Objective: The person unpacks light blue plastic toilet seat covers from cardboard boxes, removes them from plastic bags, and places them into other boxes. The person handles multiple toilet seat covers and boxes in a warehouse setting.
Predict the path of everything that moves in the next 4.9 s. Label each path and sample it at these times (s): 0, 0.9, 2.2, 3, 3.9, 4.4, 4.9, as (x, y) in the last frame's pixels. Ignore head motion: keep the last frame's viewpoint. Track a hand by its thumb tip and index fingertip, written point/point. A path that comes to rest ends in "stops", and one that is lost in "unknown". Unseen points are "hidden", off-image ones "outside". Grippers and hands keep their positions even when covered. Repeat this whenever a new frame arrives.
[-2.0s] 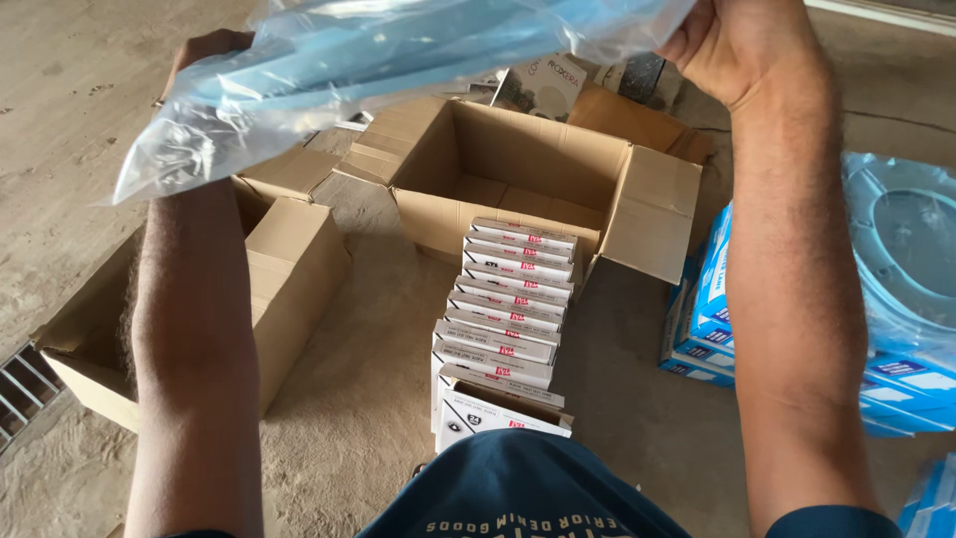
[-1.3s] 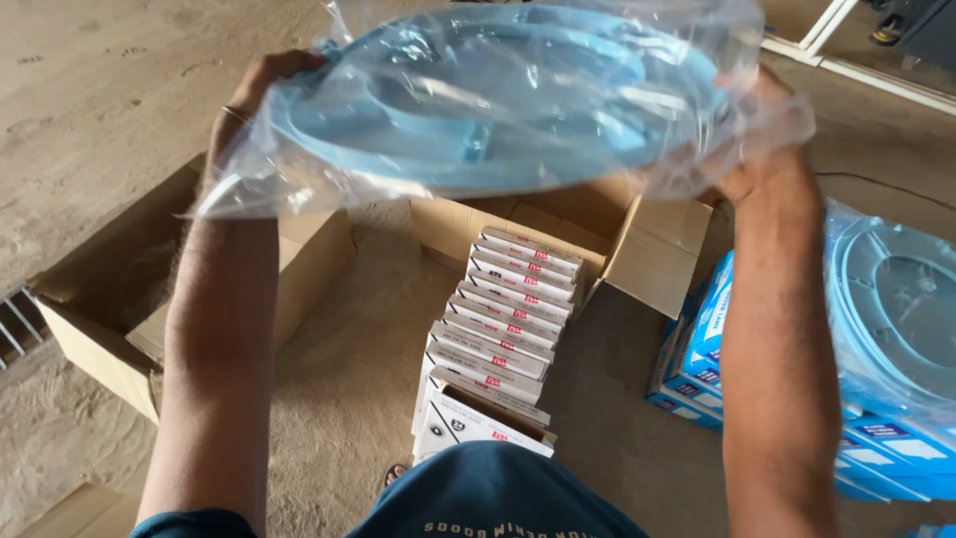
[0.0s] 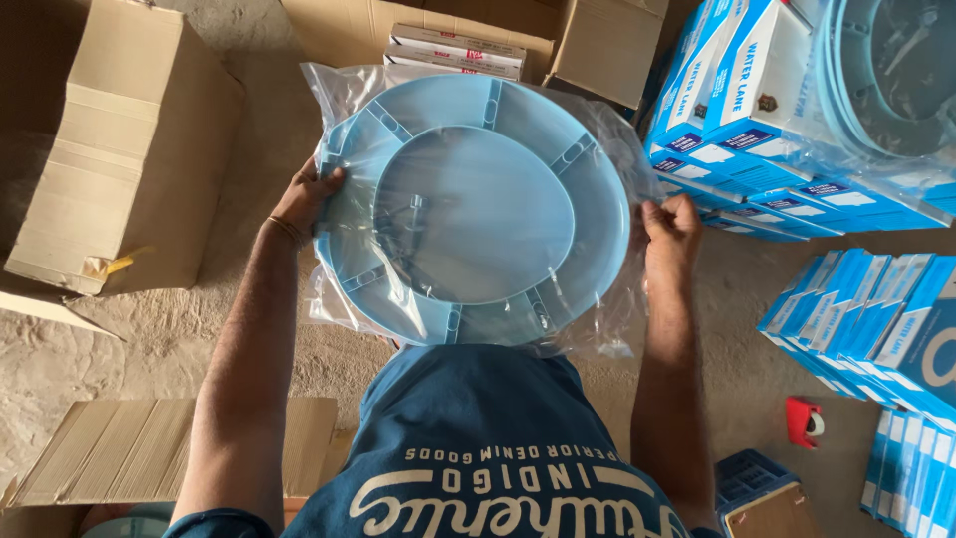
light blue toilet seat cover in clear bag: (472, 212) (458, 265) (856, 230) (910, 43) outside outside hidden
white TAJ toilet seat box: (461, 300) (461, 300) (461, 300) (461, 300) (461, 300) (461, 300) (438, 363)
left hand: (344, 169)/(345, 147) (316, 245)/(318, 229) (832, 88)/(818, 50) (536, 358)/(522, 362) (544, 342)/(537, 341) (484, 437)/(477, 437) outside
right hand: (643, 203)/(652, 217) (592, 242)/(584, 249) (792, 349)/(807, 328) (850, 155)/(833, 160) (735, 269)/(732, 272) (641, 333)/(638, 336) (520, 375)/(515, 355)

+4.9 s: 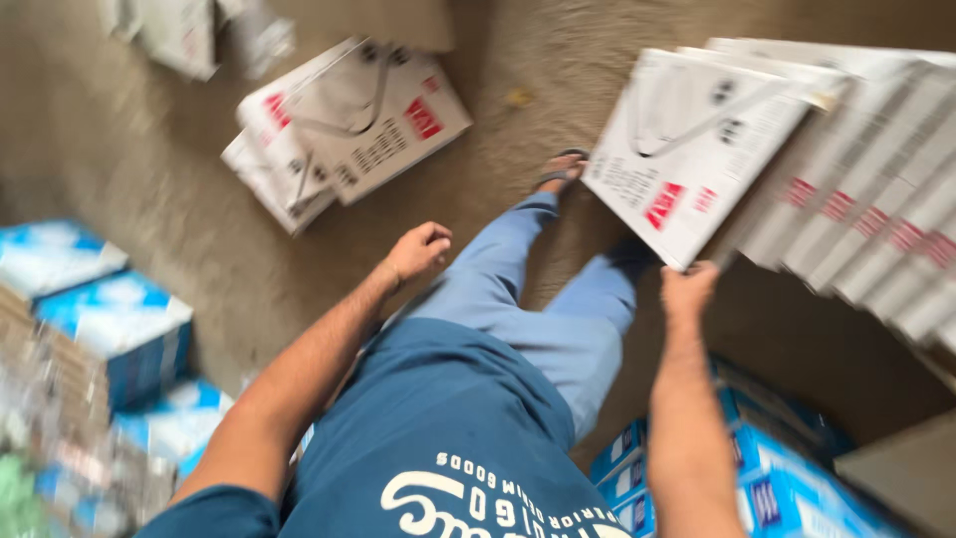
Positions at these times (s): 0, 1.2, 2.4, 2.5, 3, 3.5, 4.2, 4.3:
white TAJ toilet seat box: (695, 149) (348, 98) stops
white TAJ toilet seat box: (777, 134) (777, 134) outside (691, 2) (698, 13) (692, 14) (705, 6) (709, 6)
light blue toilet seat cover: hidden hidden hidden hidden hidden (691, 3) outside outside
left hand: (444, 249)/(446, 246) (393, 203)/(396, 210) (677, 27)/outside (681, 20)/outside outside outside outside outside
right hand: (670, 265)/(698, 261) (488, 153)/(495, 143) (695, 36)/(723, 21) (692, 37)/(701, 31) (691, 43)/(686, 49) (710, 33)/(708, 42) (704, 19)/outside (702, 19)/outside

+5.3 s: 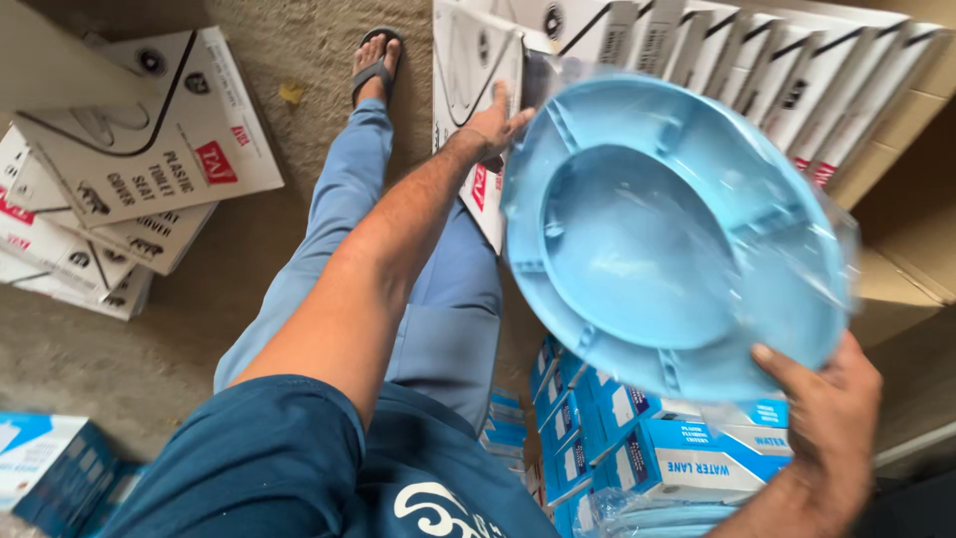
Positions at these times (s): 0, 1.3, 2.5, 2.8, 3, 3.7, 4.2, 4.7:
white TAJ toilet seat box: (478, 120) hidden (520, 162) stops
light blue toilet seat cover: (672, 239) (728, 329) (866, 473) (859, 447) (852, 469) (874, 430) outside outside
clear plastic bag: (680, 239) (734, 333) (895, 451) (908, 430) (907, 457) (890, 438) outside outside
left hand: (525, 105)/(498, 81) (610, 296)/(692, 104) outside outside outside outside unknown
right hand: (757, 350)/(784, 312) (829, 489)/(809, 427) outside outside outside outside outside outside

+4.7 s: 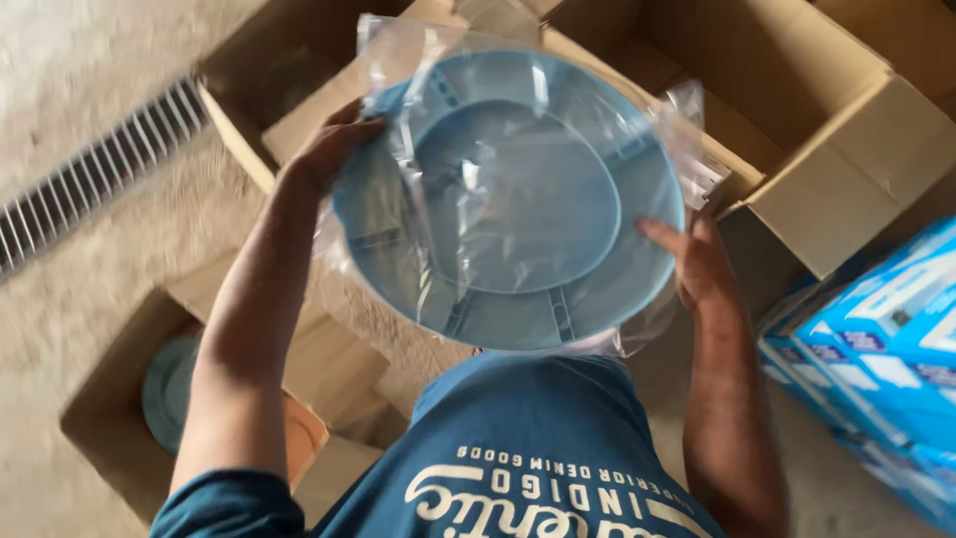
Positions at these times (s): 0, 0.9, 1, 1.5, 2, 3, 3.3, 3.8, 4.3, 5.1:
light blue toilet seat cover: (508, 199) (521, 233) (533, 240) (564, 295) (702, 404) (689, 395) (595, 348) (248, 397) (236, 368) (216, 321)
clear plastic bag: (508, 187) (489, 200) (474, 181) (215, 332) (358, 438) (438, 501) outside outside (434, 517) (449, 299)
left hand: (379, 125)/(377, 98) (386, 143)/(388, 141) (361, 163)/(363, 160) (176, 400)/(176, 395) outside outside outside outside (432, 516)/(433, 500) (427, 334)/(430, 317)
right hand: (646, 228)/(642, 205) (642, 301)/(636, 279) (651, 311)/(643, 289) (673, 357)/(663, 336) (770, 484)/(765, 463) (725, 445)/(718, 446) (660, 398)/(655, 379) (331, 367)/(336, 362) (483, 505)/(458, 455) (478, 368)/(475, 343)

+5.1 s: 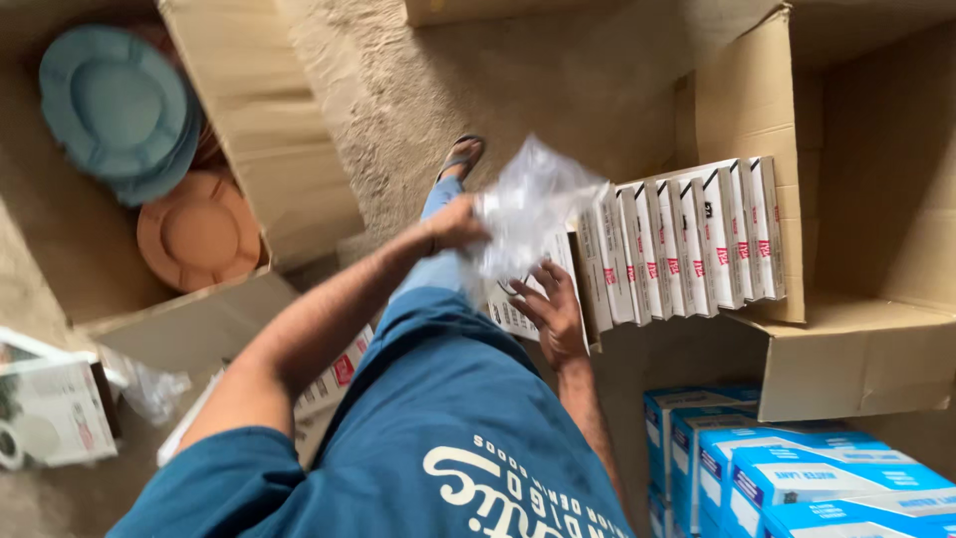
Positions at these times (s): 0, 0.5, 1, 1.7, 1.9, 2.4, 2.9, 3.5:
white TAJ toilet seat box: (538, 291) (538, 291) (530, 325) (402, 490) outside (403, 534) (522, 421) (522, 421)
white TAJ toilet seat box: (597, 266) (597, 266) (597, 266) (597, 266) (597, 266) (582, 329) (588, 341) (598, 338)
left hand: (490, 230)/(500, 213) (438, 29)/(431, 25) (455, 229)/(465, 230) (510, 231)/(512, 228) (522, 260)/(531, 259) (591, 304)/(624, 298) (567, 312)/(570, 317) (577, 331)/(581, 330)
right hand: (534, 302)/(540, 274) (549, 371)/(548, 367) (524, 357)/(542, 354) outside outside (413, 439)/(412, 436) (600, 374)/(602, 372) (589, 366)/(602, 358)

